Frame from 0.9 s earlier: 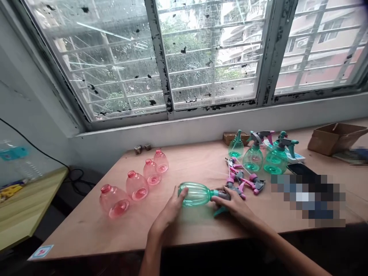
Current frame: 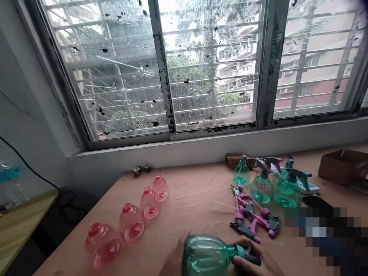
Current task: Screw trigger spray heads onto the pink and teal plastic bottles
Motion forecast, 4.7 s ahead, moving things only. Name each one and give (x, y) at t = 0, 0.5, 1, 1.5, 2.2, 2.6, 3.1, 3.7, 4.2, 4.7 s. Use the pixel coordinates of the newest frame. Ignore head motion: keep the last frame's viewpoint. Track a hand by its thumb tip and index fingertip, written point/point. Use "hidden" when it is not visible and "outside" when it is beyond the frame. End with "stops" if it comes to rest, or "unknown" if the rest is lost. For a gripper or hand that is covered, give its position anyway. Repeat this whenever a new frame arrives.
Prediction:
teal plastic bottle with trigger spray head: (210, 255) (216, 260) (216, 259) (217, 260) (218, 262) (217, 259) (218, 257) (219, 258) (218, 261) (220, 265)
left hand: outside/(190, 229) outside/(189, 227) outside/(185, 223) outside/(193, 230) stops
right hand: (233, 255)/(231, 249) (239, 262)/(238, 253) (240, 259)/(239, 252) (240, 259)/(239, 252) (241, 261)/(240, 252) (241, 260)/(240, 252) (241, 260)/(239, 251) (240, 263)/(241, 257) (242, 267)/(240, 259) (242, 268)/(241, 260)

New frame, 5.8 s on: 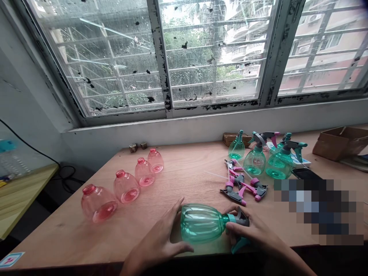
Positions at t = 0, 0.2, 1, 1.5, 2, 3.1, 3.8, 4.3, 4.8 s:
left hand: (190, 249)/(183, 198) (190, 255)/(184, 200) (190, 246)/(183, 200) (192, 251)/(181, 196) (190, 251)/(184, 201) (191, 257)/(185, 201) (192, 263)/(186, 203) (191, 260)/(185, 201) (191, 254)/(186, 204)

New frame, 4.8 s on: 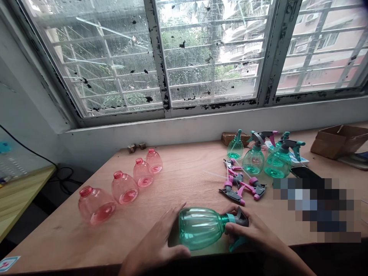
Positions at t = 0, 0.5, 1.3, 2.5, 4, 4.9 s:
left hand: (190, 255)/(185, 204) (191, 266)/(184, 203) (188, 257)/(183, 202) (189, 258)/(185, 204) (189, 260)/(182, 200) (187, 246)/(182, 202)

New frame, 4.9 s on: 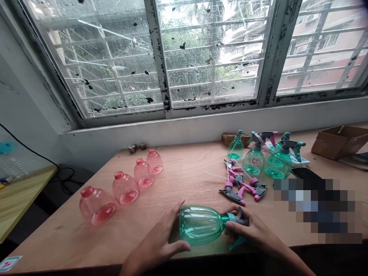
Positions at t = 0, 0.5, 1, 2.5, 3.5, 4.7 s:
left hand: (188, 247)/(183, 202) (189, 258)/(183, 202) (187, 252)/(183, 201) (189, 250)/(185, 203) stops

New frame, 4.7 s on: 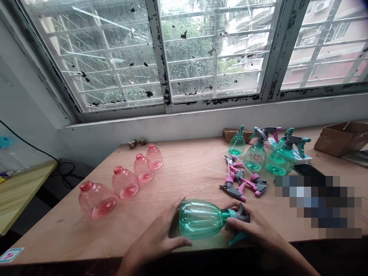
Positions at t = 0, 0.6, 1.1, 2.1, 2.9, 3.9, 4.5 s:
left hand: (188, 244)/(185, 198) (189, 244)/(185, 198) (188, 244)/(185, 197) (190, 241)/(183, 196) (189, 240)/(183, 196) (186, 229)/(184, 197) (189, 238)/(184, 197)

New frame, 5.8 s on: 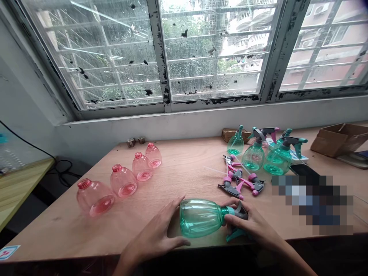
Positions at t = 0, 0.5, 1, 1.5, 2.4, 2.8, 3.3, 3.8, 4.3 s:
left hand: (186, 246)/(184, 197) (186, 241)/(183, 196) (185, 235)/(183, 197) (186, 236)/(182, 196) (186, 233)/(182, 195) (186, 238)/(183, 196) (185, 234)/(183, 195) (186, 232)/(185, 195) (185, 229)/(183, 196)

